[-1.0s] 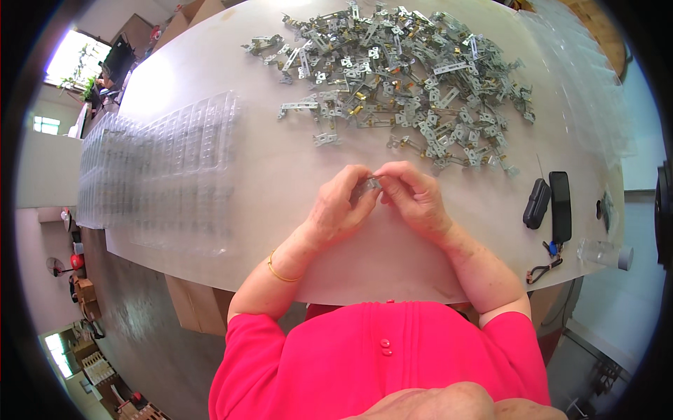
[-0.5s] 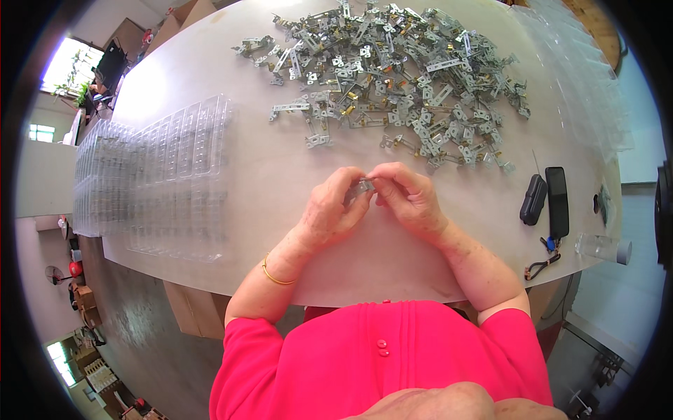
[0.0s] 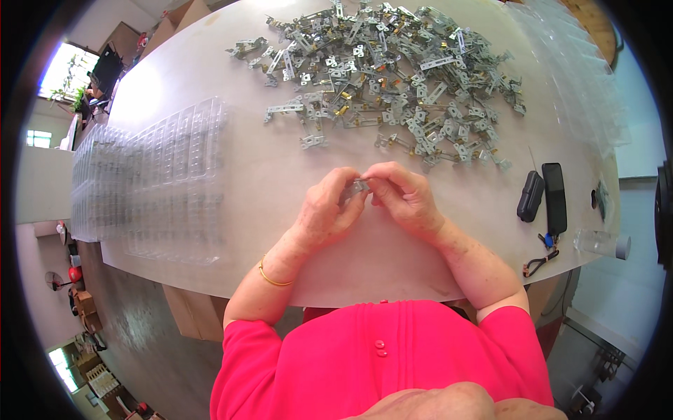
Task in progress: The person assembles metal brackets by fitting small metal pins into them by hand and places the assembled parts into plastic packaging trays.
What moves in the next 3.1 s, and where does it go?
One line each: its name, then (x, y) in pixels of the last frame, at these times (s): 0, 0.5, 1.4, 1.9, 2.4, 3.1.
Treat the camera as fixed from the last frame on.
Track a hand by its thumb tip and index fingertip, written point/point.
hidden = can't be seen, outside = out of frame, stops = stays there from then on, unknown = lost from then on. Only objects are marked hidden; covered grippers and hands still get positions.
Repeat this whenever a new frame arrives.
small silver metal bracket: (359, 187) (358, 186) (350, 165) (351, 170) stops
left hand: (363, 193)/(357, 177) (361, 193)/(357, 178) (342, 168)/(345, 163) (341, 170)/(348, 167) stops
right hand: (371, 185)/(366, 177) (372, 186)/(366, 178) (381, 175)/(377, 170) (386, 178)/(382, 174) (391, 178)/(387, 174) (390, 179)/(387, 177)

